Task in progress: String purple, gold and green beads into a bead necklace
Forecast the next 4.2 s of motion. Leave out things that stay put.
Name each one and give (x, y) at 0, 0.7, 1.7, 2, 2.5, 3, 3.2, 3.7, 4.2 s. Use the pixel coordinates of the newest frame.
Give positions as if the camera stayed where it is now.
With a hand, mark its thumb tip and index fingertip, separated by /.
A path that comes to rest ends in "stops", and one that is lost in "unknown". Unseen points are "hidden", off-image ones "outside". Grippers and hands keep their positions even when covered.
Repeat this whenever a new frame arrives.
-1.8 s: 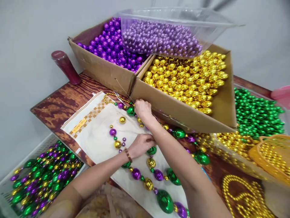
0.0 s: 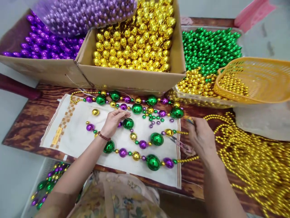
blue lighter: (190, 122) (141, 108) (137, 105) (137, 105) (137, 106) (136, 105) (136, 105) (137, 105) hidden
left hand: (127, 112)/(127, 114) (131, 107)/(131, 108) (133, 104)/(132, 106) (133, 104)/(132, 106) (132, 105)/(132, 106) (132, 104)/(132, 106) (133, 104)/(132, 106) (133, 104)/(132, 106) (133, 100)/(132, 102)
right hand: (185, 122)/(181, 119) (135, 110)/(137, 108) (135, 98)/(138, 110) (136, 98)/(138, 110) (134, 97)/(137, 111) (136, 98)/(137, 110) (136, 98)/(137, 110) (133, 97)/(138, 110) (135, 93)/(136, 103)

